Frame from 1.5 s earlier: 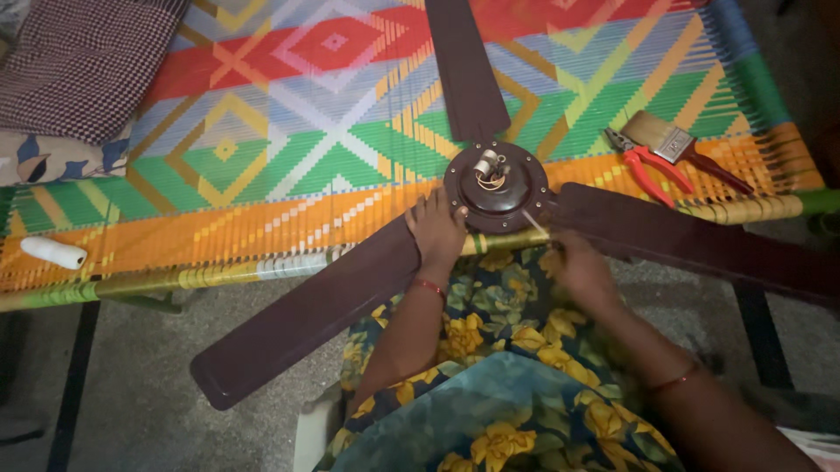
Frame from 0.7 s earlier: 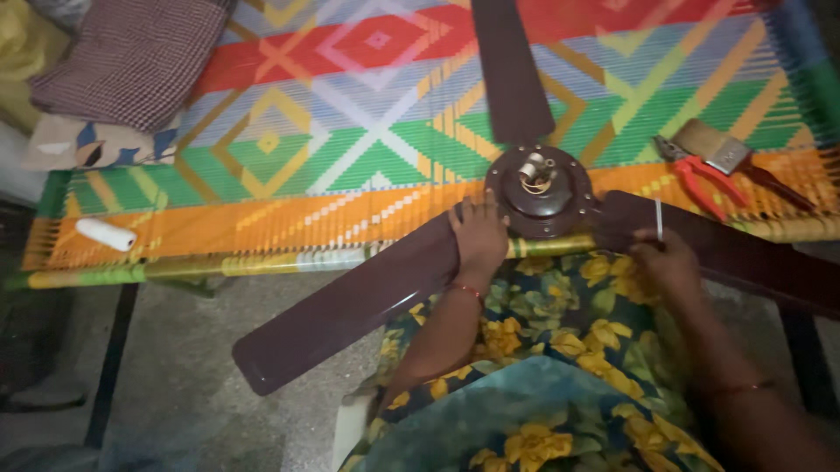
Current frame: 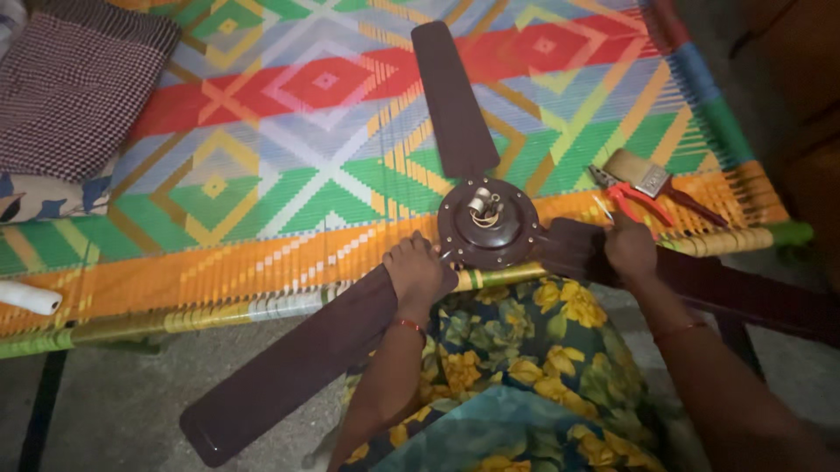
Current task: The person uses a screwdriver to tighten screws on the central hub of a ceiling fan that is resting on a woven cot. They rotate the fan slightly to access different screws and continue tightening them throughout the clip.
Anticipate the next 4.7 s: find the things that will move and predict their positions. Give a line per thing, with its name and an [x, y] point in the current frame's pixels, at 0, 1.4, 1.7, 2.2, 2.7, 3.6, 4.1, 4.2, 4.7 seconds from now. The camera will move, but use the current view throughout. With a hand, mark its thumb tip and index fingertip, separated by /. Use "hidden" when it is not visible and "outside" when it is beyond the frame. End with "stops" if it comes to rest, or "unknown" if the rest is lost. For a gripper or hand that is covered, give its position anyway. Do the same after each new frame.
dark brown three-blade ceiling fan: [488, 224] [471, 266] [467, 271] [469, 276] [464, 274] [465, 282] [463, 278] stops
black-handled screwdriver: [616, 223] [601, 265] [597, 257] [561, 271] [523, 288] [520, 302] [519, 297] stops
left hand: [436, 247]/[417, 233] [395, 272]/[386, 281] [392, 280]/[381, 280] [424, 278]/[423, 247] [440, 281]/[428, 240] [438, 289]/[429, 250] [445, 284]/[435, 241] [446, 283]/[433, 239] [438, 274]/[437, 240]
right hand: [600, 218]/[607, 208] [588, 269]/[592, 267] [592, 260]/[596, 259] [556, 284]/[560, 265] [524, 298]/[521, 280] [521, 306]/[520, 295] [518, 301]/[518, 291] stops

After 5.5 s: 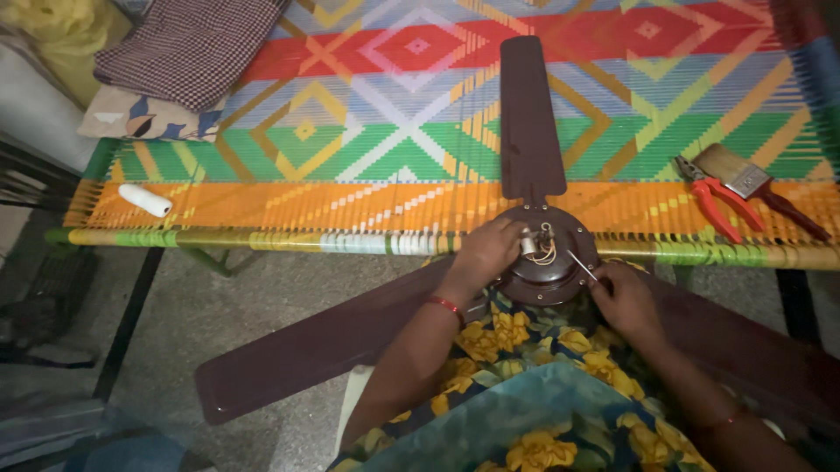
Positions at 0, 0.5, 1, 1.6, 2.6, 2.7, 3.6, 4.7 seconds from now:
black-handled screwdriver: [597, 281] [599, 279] [598, 277] [595, 277] [603, 278] [604, 277] [609, 250] [617, 249]
left hand: [518, 243]/[524, 225] [521, 242]/[524, 225] [518, 239]/[523, 223] [519, 256]/[521, 213] [528, 265]/[521, 211] stops
right hand: [592, 282]/[596, 276] [593, 280]/[597, 275] [592, 279]/[597, 274] [590, 278]/[594, 272] [603, 283]/[598, 273] [608, 280]/[606, 268] [615, 278]/[612, 248] [643, 248]/[654, 229]

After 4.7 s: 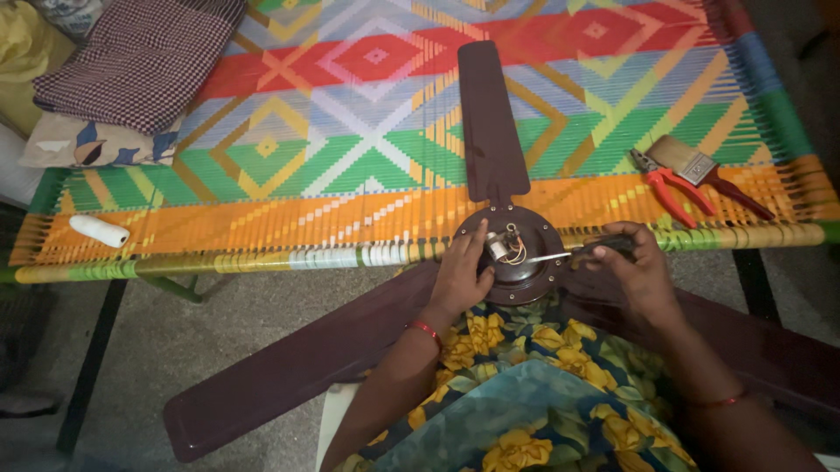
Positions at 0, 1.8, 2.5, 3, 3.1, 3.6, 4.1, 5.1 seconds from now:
right hand: [600, 250]/[610, 230] [609, 240]/[611, 235] [611, 239]/[612, 232] [603, 240]/[603, 239] [605, 240]/[603, 241] stops

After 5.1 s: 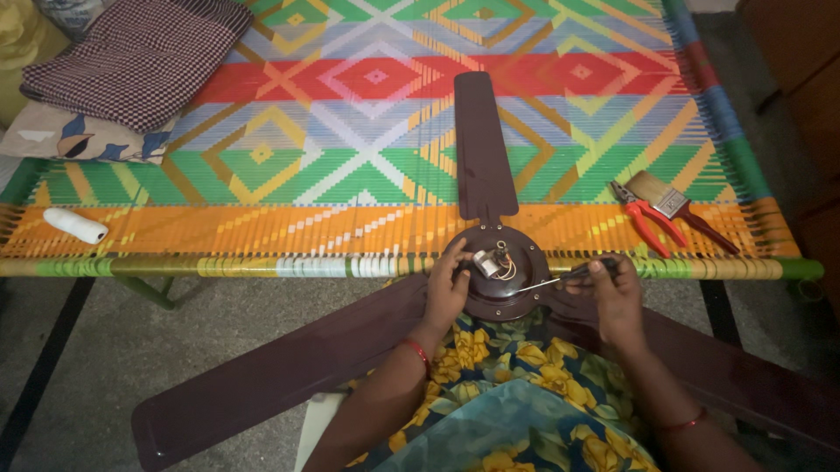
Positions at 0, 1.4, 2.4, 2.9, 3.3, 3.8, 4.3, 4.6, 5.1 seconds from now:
left hand: [465, 273]/[462, 240] [469, 274]/[464, 238] [469, 273]/[467, 239] [472, 276]/[469, 238] [479, 279]/[472, 237] [479, 280]/[473, 239] [483, 282]/[474, 238] stops

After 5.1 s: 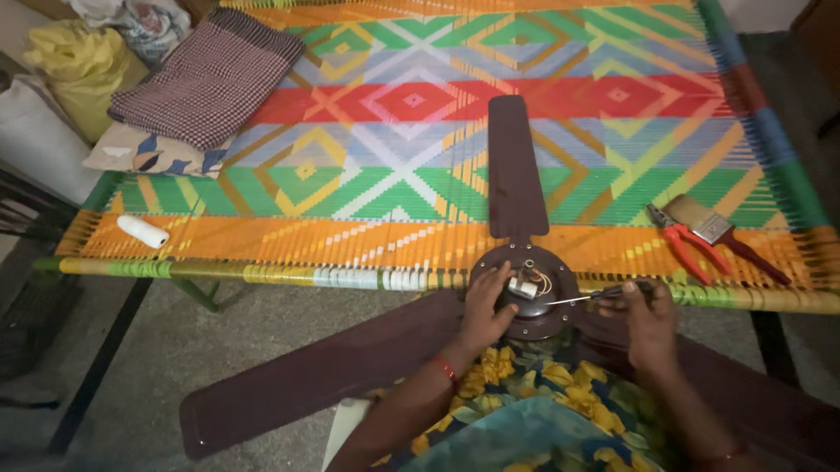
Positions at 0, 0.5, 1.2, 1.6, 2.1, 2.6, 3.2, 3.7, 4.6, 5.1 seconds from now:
black-handled screwdriver: [595, 296] [603, 291] [622, 281] [622, 290] [622, 288] [616, 288] [610, 289] [603, 290] [611, 287] [609, 286]
left hand: [514, 305]/[505, 262] [516, 303]/[512, 261] [521, 308]/[514, 263] [542, 289]/[523, 271] [539, 285]/[528, 278] [527, 284]/[532, 278] [515, 282]/[533, 277] [523, 281]/[534, 277] [395, 207]/[381, 184] [519, 289]/[519, 258]
right hand: [630, 286]/[630, 283] [636, 281]/[634, 280] [666, 275]/[669, 274] [667, 282]/[665, 283] [670, 277]/[668, 279] [662, 279]/[660, 280] [653, 280]/[649, 280] [647, 280]/[645, 280] [654, 278]/[651, 279] [654, 278]/[651, 279]

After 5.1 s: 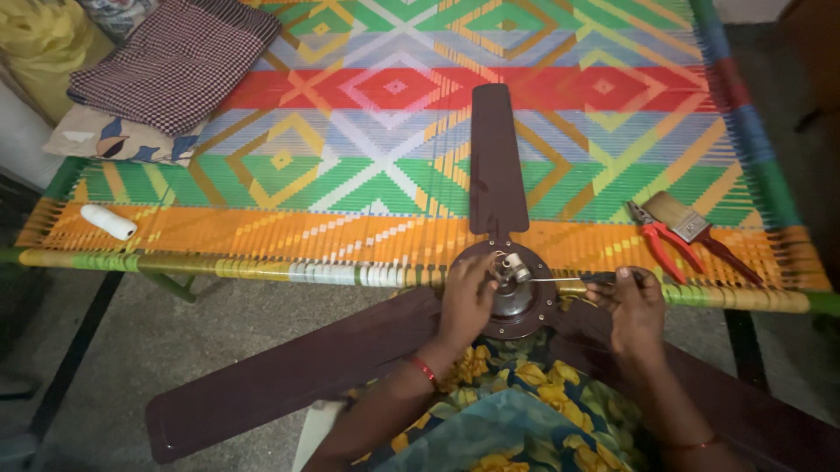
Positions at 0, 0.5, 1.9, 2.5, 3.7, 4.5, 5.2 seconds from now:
black-handled screwdriver: [581, 278] [580, 281] [542, 310] stops
left hand: [492, 281]/[492, 251] [503, 298]/[498, 263] [507, 284]/[503, 250] [514, 263]/[521, 258] stops
right hand: [624, 271]/[621, 271] [619, 271]/[619, 271] [549, 338]/[546, 308] [547, 336]/[544, 308] [538, 330]/[538, 304] stops

